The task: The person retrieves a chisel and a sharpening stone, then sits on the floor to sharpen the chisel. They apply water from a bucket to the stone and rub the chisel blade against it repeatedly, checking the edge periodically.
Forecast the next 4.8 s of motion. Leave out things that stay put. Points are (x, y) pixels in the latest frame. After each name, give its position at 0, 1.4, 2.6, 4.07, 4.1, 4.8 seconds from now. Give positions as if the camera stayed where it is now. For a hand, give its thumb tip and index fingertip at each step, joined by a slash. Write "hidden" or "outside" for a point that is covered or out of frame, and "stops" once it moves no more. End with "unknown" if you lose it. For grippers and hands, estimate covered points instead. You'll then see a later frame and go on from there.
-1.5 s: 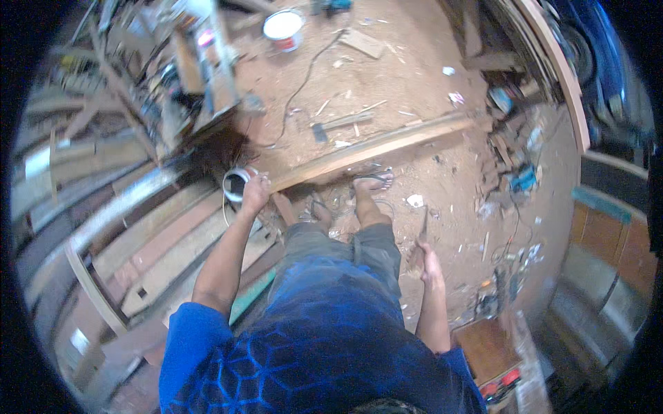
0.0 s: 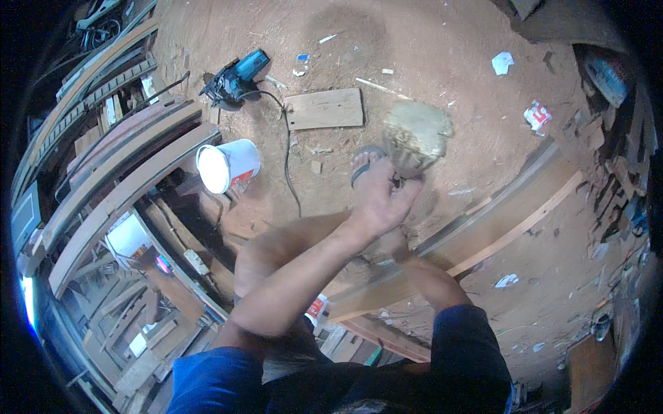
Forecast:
wooden-handled chisel: (414, 143) (225, 188) (381, 181) hidden hidden hidden
open white water bucket: (316, 309) (316, 309) (316, 309) (308, 309) (308, 304) (281, 265)
small flat wooden board: (324, 109) (317, 112) hidden (351, 154) stops
left hand: (415, 183)/(412, 174) (291, 183)/(284, 171) (327, 193)/(314, 170) (308, 312)/(303, 313) (309, 309)/(304, 309) (287, 270)/(279, 268)
right hand: (382, 243)/(384, 239) (343, 125)/(337, 89) (389, 204)/(394, 168) (490, 138)/(495, 115) (494, 137)/(499, 115) (497, 145)/(503, 147)

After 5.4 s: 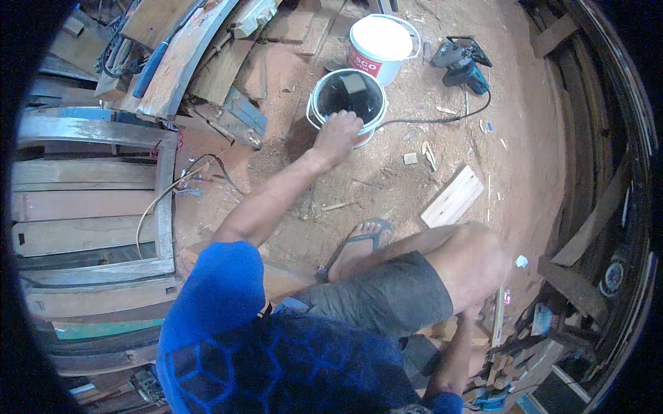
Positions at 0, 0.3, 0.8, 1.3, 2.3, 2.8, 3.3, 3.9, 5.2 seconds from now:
wooden-handled chisel: hidden hidden hidden (461, 277) (475, 289) (466, 289) (468, 279) (471, 273) (370, 111)
green sharpening stone: (354, 85) (354, 85) (378, 110) (383, 97) (492, 195) (487, 207) (491, 207) (481, 209) hidden
left hand: (353, 131)/(358, 128) (354, 139)/(356, 128) (345, 117)/(346, 108) (366, 107)/(359, 83) (462, 166)/(457, 166) (462, 200)/(460, 184) (458, 212)/(458, 189) (475, 192)/(474, 156) (346, 103)/(353, 102)
right hand: (473, 289)/(476, 290) (468, 290)/(473, 291) (458, 292)/(465, 293) (449, 300)/(455, 302) (451, 308)/(449, 310) (442, 308)/(440, 307) (445, 299)/(445, 301) (445, 296)/(444, 295) (392, 133)/(377, 115)

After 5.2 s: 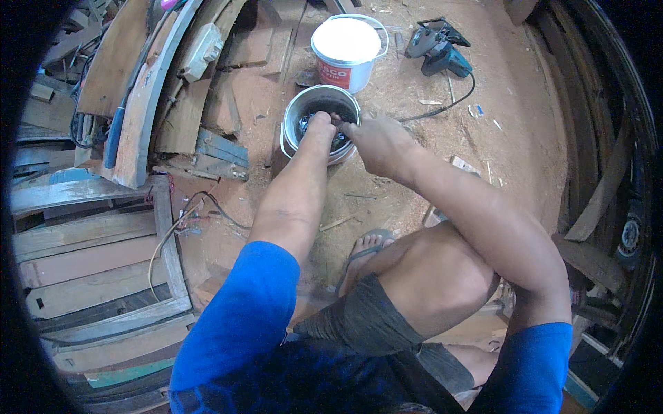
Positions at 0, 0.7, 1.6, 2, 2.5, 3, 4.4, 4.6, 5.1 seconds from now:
wooden-handled chisel: (345, 126) (391, 129) (486, 269) (456, 270) (448, 266) (446, 260) (447, 267) (461, 238) (461, 236)
left hand: (326, 115)/(333, 112) (310, 109)/(314, 110) (463, 206)/(447, 187) (456, 203)/(447, 202) (444, 238)/(461, 226) (441, 237)/(458, 224) (438, 251)/(457, 221) (450, 229)/(466, 200) (450, 225)/(468, 193)
right hand: (373, 146)/(354, 130) (428, 170)/(419, 137) (475, 302)/(484, 288) (437, 308)/(457, 292) (433, 302)/(449, 289) (431, 298)/(441, 285) (437, 298)/(448, 287) (447, 275)/(454, 265) (447, 269)/(457, 258)

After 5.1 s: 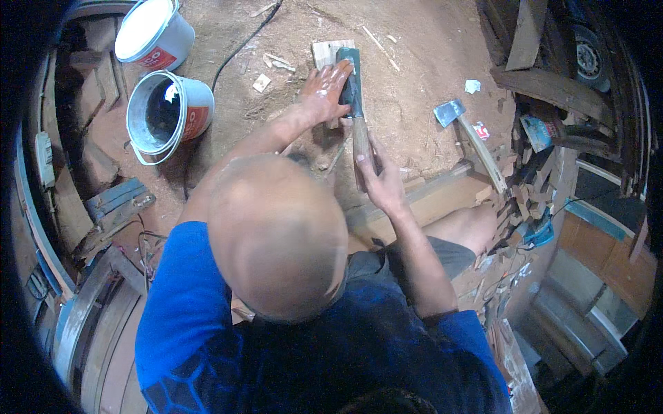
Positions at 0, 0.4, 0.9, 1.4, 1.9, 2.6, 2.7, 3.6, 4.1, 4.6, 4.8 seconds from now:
wooden-handled chisel: (358, 119) (358, 135) (358, 143) (359, 154) (363, 161) (359, 113) (360, 120) (374, 156) (371, 144) (362, 133) (364, 119)
left hand: (348, 113)/(348, 70) (351, 125)/(349, 82) (346, 133)/(348, 91) (347, 141)/(350, 97) (346, 151)/(351, 105) (350, 111)/(350, 66) (349, 117)/(352, 71) (376, 100)/(384, 105) (357, 78)/(372, 99) (339, 89)/(339, 82) (343, 97)/(350, 74)
right hand: (361, 163)/(371, 143) (362, 176)/(373, 154) (362, 183)/(371, 159) (363, 195)/(373, 171) (367, 201)/(376, 176) (362, 160)/(370, 140) (363, 167)/(369, 151) (382, 157)/(363, 153) (373, 147)/(357, 146) (359, 131)/(361, 114) (358, 107)/(360, 92)

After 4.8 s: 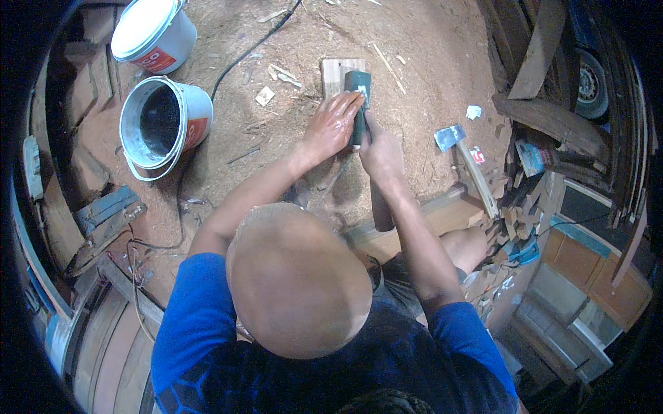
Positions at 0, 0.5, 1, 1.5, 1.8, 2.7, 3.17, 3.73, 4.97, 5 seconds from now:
wooden-handled chisel: (371, 145) (368, 172) (370, 181) (365, 175) (368, 147) (365, 146) (365, 143) (370, 142) (372, 178) (372, 165)
left hand: (350, 120)/(360, 96) (353, 142)/(358, 119) (348, 148)/(356, 127) (346, 144)/(354, 120) (347, 144)/(342, 120) (347, 137)/(345, 122) (347, 137)/(347, 124) (347, 138)/(346, 124) (350, 131)/(343, 122) (351, 131)/(344, 121)
right hand: (366, 133)/(369, 116) (359, 138)/(361, 125) (361, 153)/(360, 138) (358, 149)/(360, 135) (359, 124)/(361, 112) (359, 118)/(361, 104) (357, 111)/(359, 100) (360, 106)/(361, 93) (364, 140)/(366, 126) (364, 127)/(366, 114)

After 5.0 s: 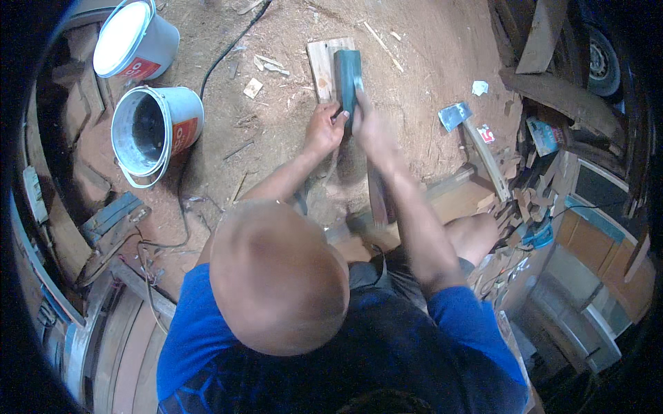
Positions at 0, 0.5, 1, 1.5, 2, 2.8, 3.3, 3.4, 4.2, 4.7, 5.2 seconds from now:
wooden-handled chisel: (370, 150) (373, 133) (372, 131) (372, 126) (373, 128) (369, 175) (365, 163) (368, 134) (373, 184) (357, 140) (336, 123)
left hand: (347, 115)/(339, 106) (346, 116)/(339, 106) (345, 114)/(339, 106) (347, 114)/(341, 107) (348, 115)/(341, 107) (347, 130)/(342, 106) (345, 129)/(339, 104) (347, 127)/(340, 103) (340, 122)/(350, 120) (355, 102)/(362, 107) (319, 75)/(338, 93)
right hand: (359, 111)/(361, 97) (360, 98)/(360, 82) (359, 93)/(359, 79) (361, 88)/(361, 73) (360, 91)/(361, 77) (355, 130)/(356, 115) (352, 121)/(353, 105) (351, 93)/(352, 78) (369, 178)/(363, 181) (356, 138)/(348, 142) (339, 128)/(333, 133)

